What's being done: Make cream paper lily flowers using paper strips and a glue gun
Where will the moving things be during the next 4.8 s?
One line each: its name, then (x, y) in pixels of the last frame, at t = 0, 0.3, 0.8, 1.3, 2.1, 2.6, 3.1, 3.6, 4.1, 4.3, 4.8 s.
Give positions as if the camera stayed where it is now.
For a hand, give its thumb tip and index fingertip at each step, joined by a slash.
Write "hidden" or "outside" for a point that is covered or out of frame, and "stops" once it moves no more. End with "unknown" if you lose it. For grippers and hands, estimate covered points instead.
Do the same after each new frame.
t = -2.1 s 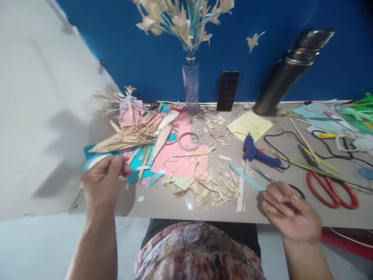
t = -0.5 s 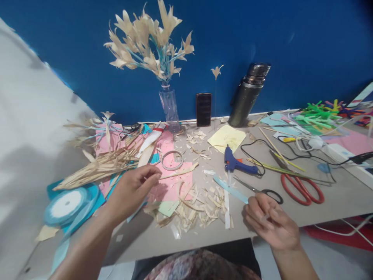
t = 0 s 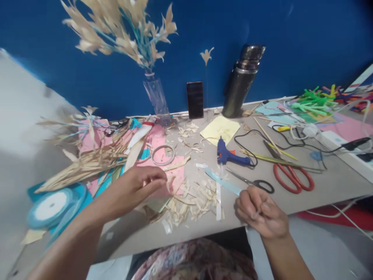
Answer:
cream paper lily flower: (142, 205) (142, 205) (142, 205) (142, 205) (141, 207) (140, 209) (124, 208) (136, 215) (116, 211) (157, 204) (183, 204)
left hand: (167, 181)/(167, 189) (175, 237)/(175, 259) (193, 261)/(195, 272) (148, 234)/(151, 243) (131, 211)/(135, 212) (132, 216)/(133, 219) (114, 217)/(118, 220) (139, 219)/(136, 232) (110, 242)/(127, 231) (148, 226)/(155, 227) (175, 212)/(174, 221)
right hand: (264, 208)/(262, 213) (264, 209)/(262, 213) (262, 211)/(262, 215) (260, 209)/(261, 214) (259, 209)/(260, 215) (258, 210)/(260, 216) (257, 210)/(259, 215) (210, 191)/(219, 201) (178, 198)/(188, 207) (171, 194)/(178, 204) (174, 207)/(185, 206)

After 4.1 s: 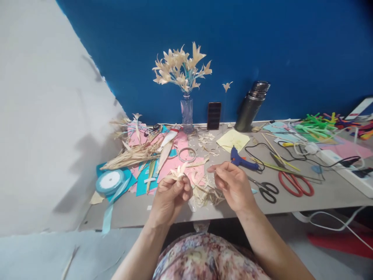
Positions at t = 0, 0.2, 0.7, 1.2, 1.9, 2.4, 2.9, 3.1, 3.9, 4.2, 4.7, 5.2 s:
cream paper lily flower: (178, 173) (199, 175) (215, 178) (204, 171) (196, 167) (205, 170) (206, 171) (206, 171) (207, 171) (206, 170) (209, 166) (209, 167)
left hand: (184, 182)/(185, 185) (200, 181)/(199, 187) (211, 179)/(210, 185) (203, 174)/(203, 181) (199, 173)/(200, 179) (205, 175)/(201, 185) (206, 174)/(201, 183) (206, 174)/(201, 177) (210, 175)/(201, 177) (209, 173)/(202, 176) (205, 174)/(211, 174) (209, 171)/(211, 177)
right hand: (216, 168)/(220, 177) (211, 167)/(213, 175) (214, 173)/(218, 176) (216, 170)/(220, 178) (214, 177)/(220, 184) (212, 177)/(218, 185) (212, 180)/(216, 187) (211, 179)/(216, 187) (212, 178)/(214, 184) (213, 179)/(214, 185) (212, 174)/(213, 180) (215, 170)/(215, 178)

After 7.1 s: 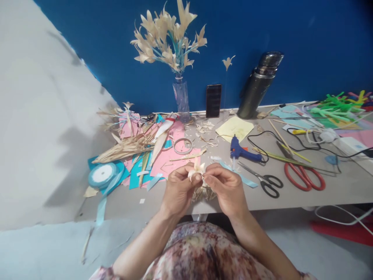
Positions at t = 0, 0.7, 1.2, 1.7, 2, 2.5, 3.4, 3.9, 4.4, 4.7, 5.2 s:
cream paper lily flower: (197, 170) (198, 180) (198, 191) (205, 199) (202, 176) (193, 174) (200, 177) (200, 182) (204, 183) (203, 181) (205, 177)
left hand: (204, 176)/(198, 177) (210, 189)/(196, 182) (213, 197)/(193, 185) (216, 209)/(206, 160) (204, 184)/(198, 167) (191, 176)/(188, 183) (198, 175)/(193, 182) (201, 181)/(202, 188) (203, 185)/(204, 188) (206, 187)/(204, 185) (207, 181)/(205, 186)
right hand: (204, 177)/(204, 180) (202, 182)/(200, 187) (204, 191)/(197, 187) (204, 197)/(202, 197) (204, 178)/(200, 184) (195, 174)/(194, 176) (202, 174)/(202, 178) (203, 177)/(202, 182) (204, 177)/(203, 183) (205, 175)/(204, 181) (211, 167)/(206, 166)

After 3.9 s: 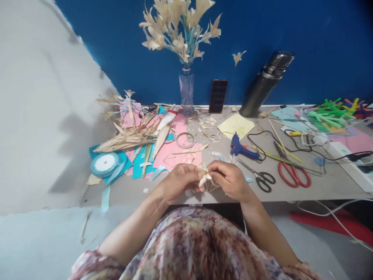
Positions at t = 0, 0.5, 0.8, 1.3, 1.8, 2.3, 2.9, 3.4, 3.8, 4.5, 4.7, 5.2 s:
cream paper lily flower: (205, 177) (208, 177) (208, 175) (210, 172) (210, 173) (211, 176) (215, 180) (216, 183) (217, 183) (215, 178) (214, 178) (208, 174)
left hand: (208, 176)/(207, 182) (209, 179)/(208, 181) (213, 181)/(209, 179) (213, 176)/(209, 180) (213, 177)/(208, 180) (213, 179)/(210, 180) (214, 185)/(211, 184) (212, 190)/(210, 186) (215, 190)/(211, 188) (217, 185)/(213, 185) (209, 174)/(209, 179) (210, 171)/(203, 177)
right hand: (208, 172)/(206, 176) (209, 172)/(207, 177) (210, 170)/(209, 175) (216, 163)/(211, 162) (211, 173)/(213, 179) (213, 175)/(215, 182) (216, 182)/(218, 185) (218, 185)/(219, 188) (219, 186)/(218, 188) (218, 179)/(216, 181) (217, 178)/(217, 182) (212, 176)/(211, 179)

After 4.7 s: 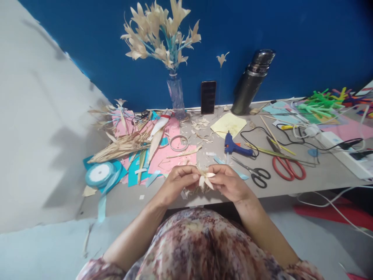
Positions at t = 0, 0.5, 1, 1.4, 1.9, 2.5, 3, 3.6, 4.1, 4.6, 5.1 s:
cream paper lily flower: (205, 179) (200, 176) (202, 174) (202, 174) (203, 174) (203, 172) (190, 171) (193, 179) (197, 155) (198, 152) (203, 159)
left hand: (200, 176)/(202, 181) (201, 173)/(195, 179) (203, 175)/(199, 180) (205, 179)/(202, 183) (207, 181)/(203, 186) (201, 175)/(202, 172) (189, 175)/(186, 174) (189, 176)/(189, 177) (199, 155)/(196, 157) (200, 153)/(195, 153) (206, 162)/(199, 161)
right hand: (208, 179)/(209, 183) (204, 177)/(203, 181) (202, 175)/(207, 181) (206, 179)/(206, 181) (208, 181)/(207, 181) (207, 176)/(208, 178) (205, 179)/(200, 182) (197, 182)/(200, 187) (201, 155)/(202, 158) (206, 157)/(207, 161) (204, 152)/(205, 157)

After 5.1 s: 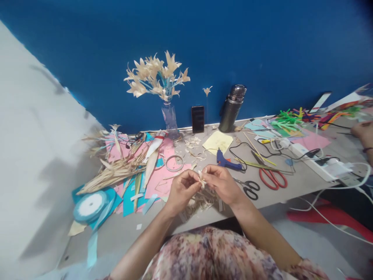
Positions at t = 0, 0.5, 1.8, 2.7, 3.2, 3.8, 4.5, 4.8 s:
cream paper lily flower: (202, 180) (197, 184) (167, 155) (181, 184) (166, 180) (158, 172) stops
left hand: (204, 182)/(198, 182) (195, 184)/(196, 186) (172, 159)/(168, 161) (181, 181)/(181, 188) (167, 180)/(169, 186) (160, 174)/(159, 180) stops
right hand: (202, 174)/(203, 178) (196, 176)/(201, 182) (220, 175)/(217, 185) (169, 154)/(169, 155) (164, 154)/(163, 156) (165, 157)/(163, 159) (168, 156)/(166, 158) (168, 151)/(166, 153)

